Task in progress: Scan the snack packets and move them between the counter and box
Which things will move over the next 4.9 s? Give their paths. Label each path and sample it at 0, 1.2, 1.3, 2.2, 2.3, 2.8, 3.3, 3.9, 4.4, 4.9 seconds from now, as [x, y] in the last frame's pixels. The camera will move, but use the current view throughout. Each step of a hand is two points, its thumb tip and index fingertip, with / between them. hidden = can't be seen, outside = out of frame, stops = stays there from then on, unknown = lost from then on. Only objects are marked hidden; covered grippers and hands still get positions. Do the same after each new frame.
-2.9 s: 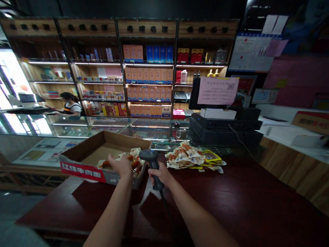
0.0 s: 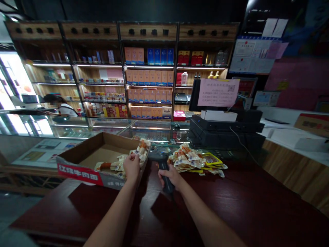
black handheld barcode scanner: [163, 167] [194, 169] [196, 170] [182, 181] [182, 181] [182, 180] [172, 171] [148, 169] [173, 167] [183, 172]
white and orange snack packet: hidden [172, 161] [172, 161] [165, 162] [165, 162] [164, 161] [155, 154] [129, 159] stops
right hand: [158, 171]/[158, 166] [189, 173]/[190, 175] [190, 174]/[191, 175] [179, 187]/[176, 180] [179, 187]/[177, 180] [179, 186]/[177, 181] [169, 178]/[168, 172] [144, 175]/[145, 170] [168, 173]/[170, 173] [179, 176]/[178, 171]

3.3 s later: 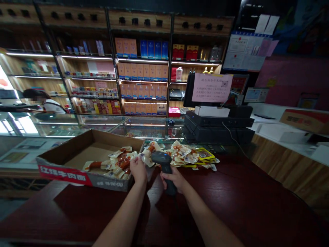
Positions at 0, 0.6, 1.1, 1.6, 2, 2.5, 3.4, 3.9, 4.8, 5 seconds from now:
black handheld barcode scanner: [166, 167] [141, 167] [167, 164] [176, 168] [172, 172] [170, 174] [165, 165] [141, 163] [180, 167] [180, 167]
white and orange snack packet: [149, 151] [121, 157] [121, 157] [121, 157] [121, 157] [121, 157] [121, 157] hidden hidden hidden
white and orange snack packet: hidden [155, 160] [155, 160] [156, 155] [160, 155] [160, 156] [155, 148] [120, 153] [128, 150] [128, 150]
left hand: [139, 156]/[139, 157] [108, 154]/[100, 154] [150, 161]/[150, 156] [152, 162]/[149, 159] [153, 162]/[152, 164] [154, 164]/[153, 166] [149, 155]/[149, 158] [117, 155]/[111, 153] [163, 171]/[164, 163] [160, 166]/[162, 166]
right hand: [162, 175]/[161, 169] [136, 173]/[137, 167] [161, 170]/[163, 170] [172, 173]/[171, 167] [168, 178]/[167, 172] [167, 179]/[167, 175] [160, 171]/[160, 166] [136, 169]/[138, 163] [174, 171]/[176, 172] [175, 172]/[177, 171]

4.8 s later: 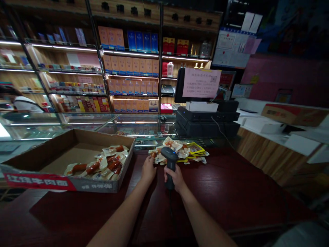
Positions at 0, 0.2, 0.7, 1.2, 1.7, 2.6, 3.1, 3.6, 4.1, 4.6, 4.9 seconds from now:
black handheld barcode scanner: [171, 163] [171, 163] [170, 164] [161, 173] [157, 175] [159, 174] [152, 166] [129, 167] [160, 161] [169, 168] [164, 173]
white and orange snack packet: [154, 154] [153, 155] [144, 158] [145, 155] [147, 154] [146, 154] [132, 145] [104, 152] stops
left hand: [155, 167]/[156, 160] [152, 163]/[154, 163] [141, 162]/[139, 164] [139, 161]/[138, 161] [140, 162]/[140, 159] [142, 163]/[142, 159] [128, 152]/[128, 150] [95, 155]/[84, 152] [143, 159]/[142, 156] [147, 159]/[147, 162] [144, 159]/[145, 160]
right hand: [165, 168]/[167, 168] [166, 168]/[168, 167] [165, 170]/[166, 165] [158, 180]/[156, 174] [155, 182]/[154, 175] [155, 182]/[154, 175] [148, 173]/[148, 167] [121, 176]/[124, 168] [155, 167]/[157, 164] [164, 172]/[164, 167] [160, 179]/[160, 173]

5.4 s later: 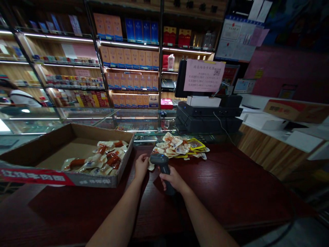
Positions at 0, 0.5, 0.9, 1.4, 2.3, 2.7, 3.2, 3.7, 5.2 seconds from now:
black handheld barcode scanner: [163, 169] [165, 168] [165, 166] [164, 165] [164, 164] [166, 166] [165, 175] [165, 174] [177, 160]
white and orange snack packet: [153, 159] [155, 159] [153, 158] [152, 150] [153, 151] [145, 150] [144, 150] [147, 150] [111, 148]
left hand: [149, 158]/[148, 155] [152, 164]/[151, 165] [153, 166]/[150, 167] [151, 160]/[148, 162] [152, 162]/[149, 163] [146, 160]/[143, 162] [145, 159]/[142, 160] [147, 159]/[144, 161] [160, 148]/[159, 152]
right hand: [159, 175]/[160, 169] [161, 173]/[162, 168] [161, 170]/[159, 163] [160, 171]/[159, 163] [158, 168]/[158, 162] [160, 170]/[161, 165] [159, 183]/[160, 174] [159, 181]/[161, 174] [172, 165]/[172, 163]

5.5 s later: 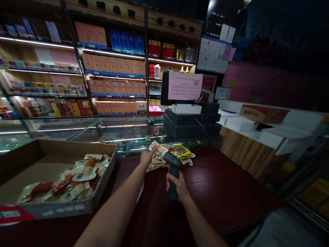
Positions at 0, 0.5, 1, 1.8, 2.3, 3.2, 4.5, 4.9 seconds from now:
black handheld barcode scanner: [174, 169] [174, 172] [173, 172] [155, 176] [156, 176] [138, 171] [175, 171] [171, 173]
white and orange snack packet: [156, 150] [152, 152] [148, 154] [129, 165] [129, 165] [98, 153] [78, 167] [78, 167]
right hand: [169, 174]/[169, 169] [170, 176]/[169, 169] [168, 176]/[168, 169] [149, 181]/[151, 176] [150, 181]/[153, 176] [130, 178]/[134, 171] [169, 175]/[170, 173] [166, 179]/[166, 171]

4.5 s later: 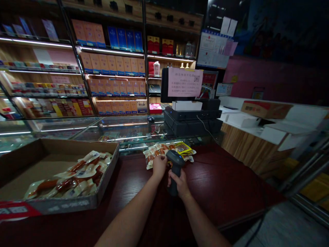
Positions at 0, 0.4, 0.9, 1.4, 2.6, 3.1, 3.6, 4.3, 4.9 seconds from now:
black handheld barcode scanner: [176, 167] [172, 169] [152, 178] [153, 178] [117, 172] [156, 166] [166, 165] [157, 174] [157, 175]
white and orange snack packet: [156, 155] [152, 155] [142, 157] [140, 161] [84, 164] [80, 165] stops
white and orange snack packet: hidden hidden hidden hidden hidden [147, 158] [140, 161] [131, 165] [131, 164]
left hand: [167, 157]/[168, 160] [147, 156]/[147, 159] [133, 164]/[134, 165] [133, 164]/[135, 164] [77, 162]/[73, 161] [144, 161]/[144, 165] unknown
right hand: [170, 171]/[171, 169] [168, 175]/[167, 168] [148, 188]/[148, 179] [148, 186]/[149, 179] [109, 182]/[114, 173] [149, 174]/[152, 172] [160, 171]/[162, 169] [152, 179]/[153, 174] [153, 179]/[154, 175]

